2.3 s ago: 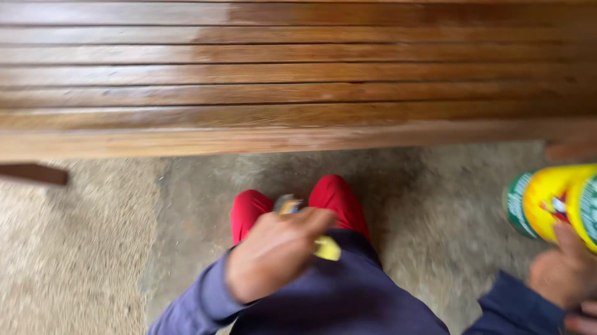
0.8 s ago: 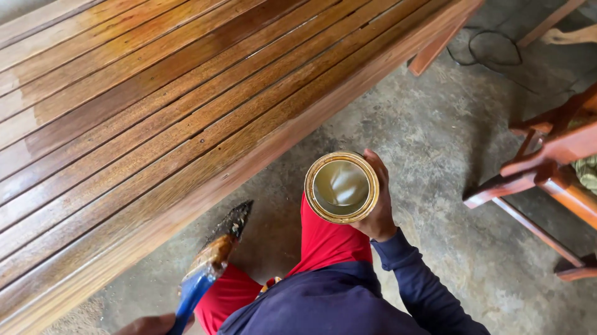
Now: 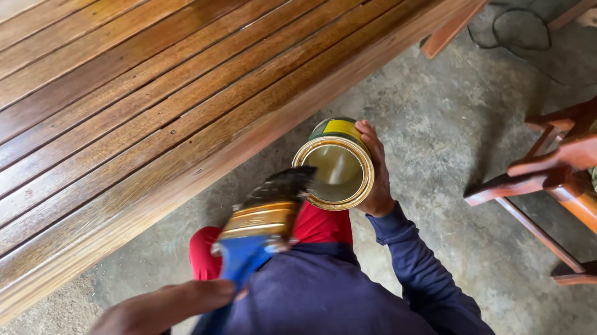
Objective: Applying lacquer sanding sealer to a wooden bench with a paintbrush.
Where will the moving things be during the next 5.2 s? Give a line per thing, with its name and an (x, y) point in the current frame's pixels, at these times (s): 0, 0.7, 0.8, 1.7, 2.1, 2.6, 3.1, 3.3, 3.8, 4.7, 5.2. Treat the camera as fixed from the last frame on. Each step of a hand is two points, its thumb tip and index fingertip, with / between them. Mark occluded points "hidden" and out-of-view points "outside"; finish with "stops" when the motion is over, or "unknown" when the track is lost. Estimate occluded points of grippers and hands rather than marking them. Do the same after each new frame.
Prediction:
blue-handled paintbrush: hidden (320, 207) (322, 201) (331, 210) (327, 212) (328, 209) (326, 203) (324, 201) (318, 197) (317, 195) (304, 194)
yellow and green sealer can: (334, 166) (328, 166) (327, 167) (324, 168) (321, 168) (319, 168) (320, 167) (319, 166) (318, 165) (317, 164) (312, 167)
right hand: (327, 186)/(363, 135) (329, 186)/(354, 140) (328, 182)/(353, 141) (329, 185)/(346, 147) (325, 189)/(345, 146) (318, 198)/(345, 146) (318, 195)/(345, 143) (317, 195)/(345, 141) (315, 192)/(345, 141) (313, 191)/(343, 140) (309, 195)/(336, 138)

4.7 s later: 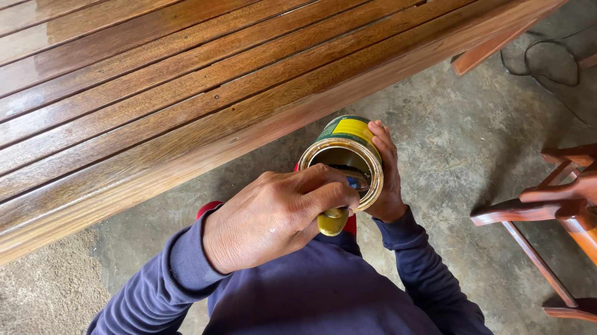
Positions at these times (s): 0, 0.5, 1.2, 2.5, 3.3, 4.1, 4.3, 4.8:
blue-handled paintbrush: (347, 189) (336, 185) (256, 159) (239, 95) (26, 77) (24, 109) outside (15, 99)
yellow and green sealer can: (342, 160) (337, 162) (328, 171) (338, 108) (331, 64) (267, 54) (274, 59) (277, 69)
left hand: (316, 222)/(349, 202) (331, 213)/(333, 193) (235, 145)/(243, 145) (169, 78)/(194, 92) outside outside outside outside
right hand: (332, 186)/(376, 140) (327, 190)/(369, 137) (313, 196)/(349, 136) (333, 164)/(337, 87) (322, 111)/(334, 53) (253, 81)/(280, 31) (268, 78)/(293, 41) (270, 81)/(297, 48)

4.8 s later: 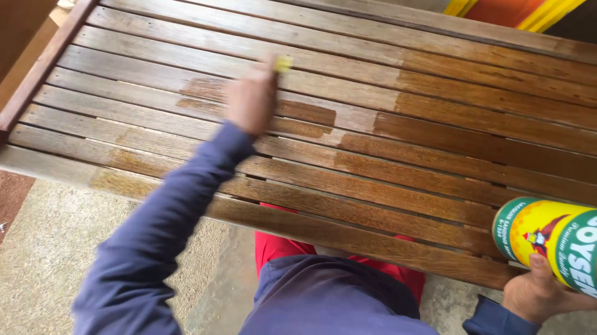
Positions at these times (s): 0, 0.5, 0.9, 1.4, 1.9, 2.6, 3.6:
blue-handled paintbrush: (278, 88) (283, 87) (317, 102) (263, 79) (420, 112) (334, 132) (384, 131)
yellow and green sealer can: (552, 242) (569, 252) (554, 248) (553, 245) (547, 245) (535, 241) (531, 235)
left hand: (273, 76)/(268, 49) (280, 55)/(274, 59) (306, 86)/(309, 55) (273, 53)/(262, 56) (422, 95)/(415, 83) (330, 131)/(335, 106) (388, 118)/(381, 108)
right hand: (540, 251)/outside (538, 254)/outside (527, 253)/outside (525, 248)/outside (520, 248)/(589, 245) (524, 253)/(579, 251) (523, 244)/(573, 239)

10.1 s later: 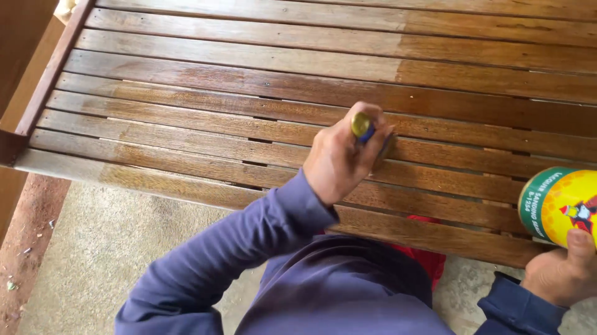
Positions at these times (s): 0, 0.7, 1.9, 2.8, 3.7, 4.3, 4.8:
blue-handled paintbrush: (371, 140) (292, 140) (323, 88) (256, 42) (269, 47) (251, 1) hidden
yellow and green sealer can: (563, 208) (556, 188) (585, 260) outside outside outside outside
left hand: (374, 133)/(371, 124) (281, 134)/(286, 114) (370, 117)/(408, 94) (319, 65)/(321, 51) (319, 69)/(341, 66) outside unknown
right hand: (576, 232)/outside (550, 202)/(595, 188) (563, 308)/outside (566, 247)/outside (578, 240)/outside (579, 235)/outside (551, 229)/outside

